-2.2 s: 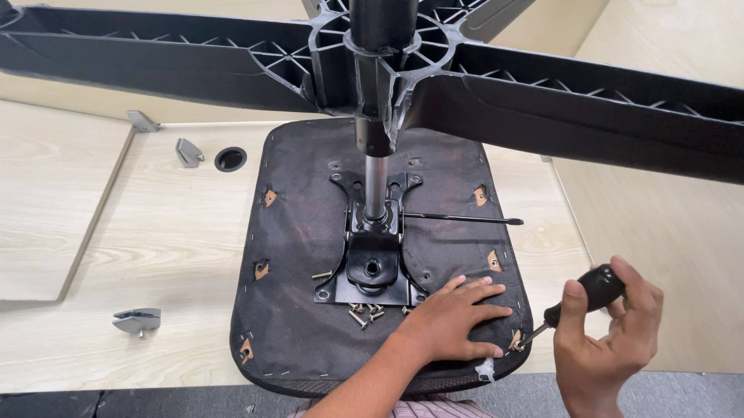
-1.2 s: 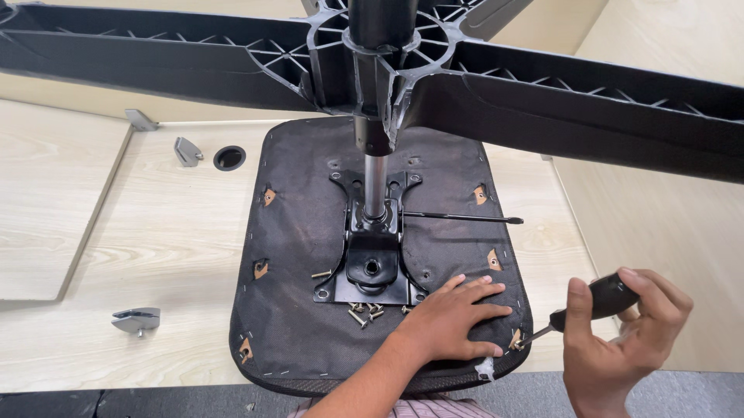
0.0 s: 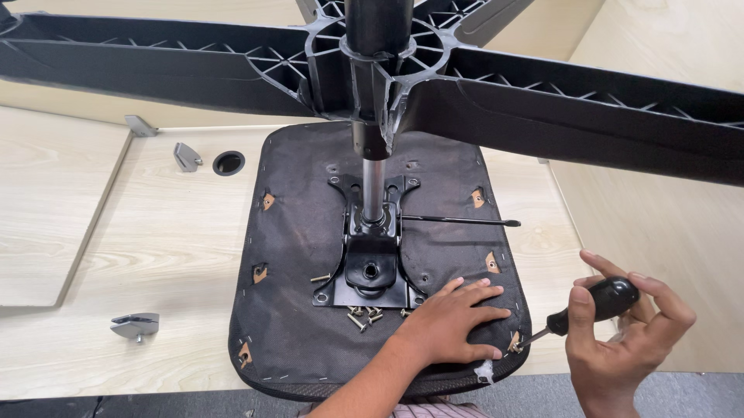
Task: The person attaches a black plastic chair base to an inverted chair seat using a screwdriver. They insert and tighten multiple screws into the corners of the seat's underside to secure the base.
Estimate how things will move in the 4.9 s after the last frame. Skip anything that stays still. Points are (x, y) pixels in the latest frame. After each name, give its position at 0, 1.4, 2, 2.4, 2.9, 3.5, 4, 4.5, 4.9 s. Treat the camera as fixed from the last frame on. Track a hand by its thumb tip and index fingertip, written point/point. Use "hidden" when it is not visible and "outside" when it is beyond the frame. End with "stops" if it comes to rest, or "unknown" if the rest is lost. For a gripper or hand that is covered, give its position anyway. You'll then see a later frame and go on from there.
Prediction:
black-handled screwdriver: (591, 308) (581, 299) (582, 301) (586, 299) (587, 304) (590, 307) (582, 300) (577, 298) (588, 302)
right hand: (578, 285)/(630, 285) (599, 297)/(636, 262) (601, 301)/(635, 267) (576, 280)/(620, 267) (565, 290)/(632, 281) (575, 286)/(626, 281) (598, 302)/(643, 273) (584, 277)/(619, 258) (575, 287)/(620, 276)

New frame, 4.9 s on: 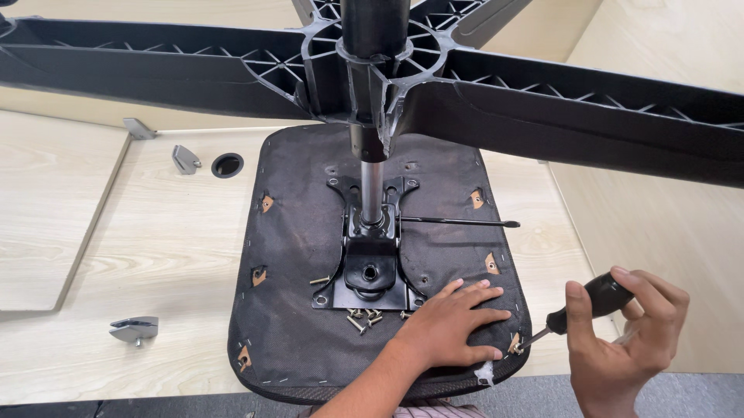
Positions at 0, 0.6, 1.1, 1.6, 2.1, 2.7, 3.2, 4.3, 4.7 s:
black-handled screwdriver: (587, 304) (587, 301) (584, 299) (590, 302) (594, 307) (592, 306) (592, 314) (595, 310) (596, 317)
right hand: (574, 289)/(620, 278) (583, 288)/(616, 268) (578, 286)/(616, 268) (582, 285)/(626, 267) (587, 291)/(631, 277) (584, 286)/(626, 276) (601, 294)/(632, 281) (590, 293)/(638, 290) (614, 301)/(641, 298)

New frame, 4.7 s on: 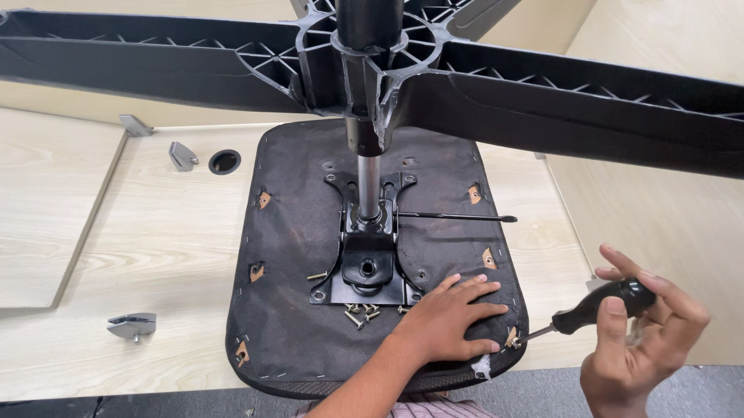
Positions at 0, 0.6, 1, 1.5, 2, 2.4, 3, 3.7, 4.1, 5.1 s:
black-handled screwdriver: (594, 309) (582, 299) (577, 295) (588, 298) (590, 299) (592, 304) (591, 297) (593, 303) (589, 299) (591, 304)
right hand: (612, 293)/(639, 289) (586, 285)/(621, 276) (582, 284)/(619, 261) (590, 282)/(633, 265) (587, 281)/(637, 268) (582, 289)/(627, 268) (591, 287)/(628, 269) (611, 299)/(647, 277) (584, 285)/(631, 274) (588, 290)/(631, 275)

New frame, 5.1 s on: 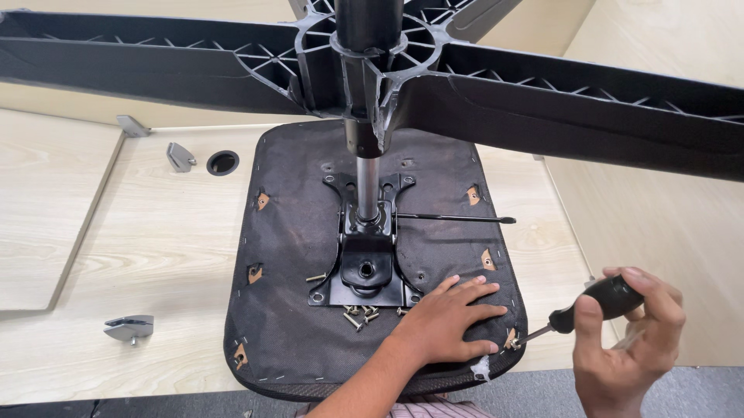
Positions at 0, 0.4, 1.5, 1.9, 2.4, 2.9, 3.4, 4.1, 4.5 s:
right hand: (587, 292)/(630, 277) (617, 298)/(648, 263) (608, 290)/(629, 266) (595, 286)/(636, 275) (619, 294)/(629, 271) (593, 288)/(633, 282) (582, 286)/(633, 281) (585, 287)/(627, 273) (613, 291)/(634, 272)

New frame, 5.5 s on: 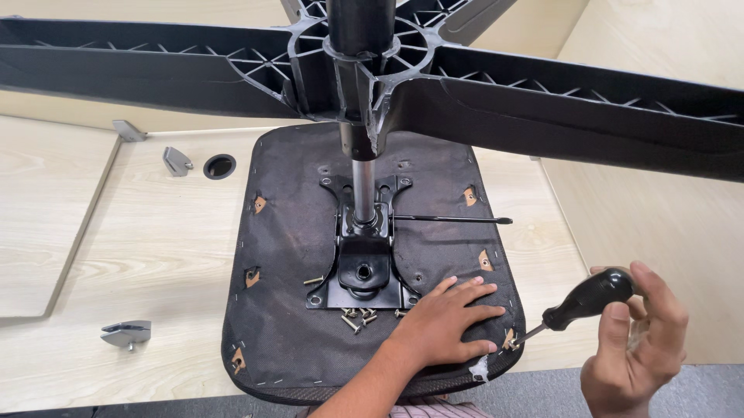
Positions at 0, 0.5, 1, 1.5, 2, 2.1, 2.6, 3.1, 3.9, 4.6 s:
black-handled screwdriver: (582, 302) (580, 306) (581, 300) (579, 295) (582, 297) (579, 295) (579, 295) (592, 282) (518, 268) (491, 266)
right hand: (616, 299)/(631, 273) (591, 292)/(629, 280) (577, 290)/(623, 276) (602, 292)/(629, 271) (584, 284)/(630, 276) (589, 287)/(628, 273) (568, 288)/(621, 270) (611, 277)/(645, 247) (510, 228)/(496, 212) (476, 229)/(476, 197)

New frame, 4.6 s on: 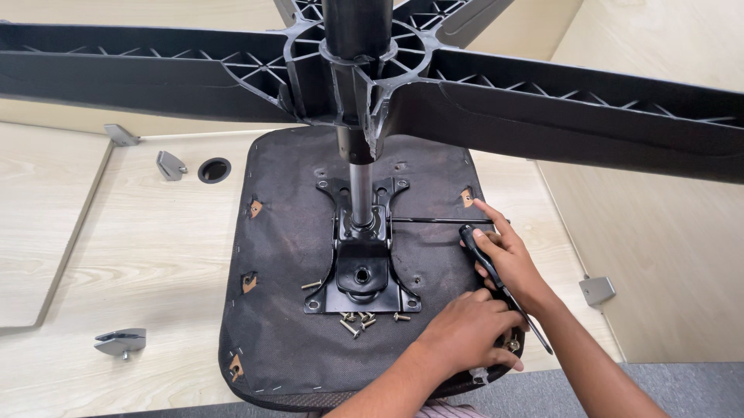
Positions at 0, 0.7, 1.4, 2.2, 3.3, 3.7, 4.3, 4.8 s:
left hand: (515, 367)/(516, 338) (507, 356)/(517, 343) (512, 362)/(523, 343) (512, 369)/(517, 341) (516, 362)/(523, 348) stops

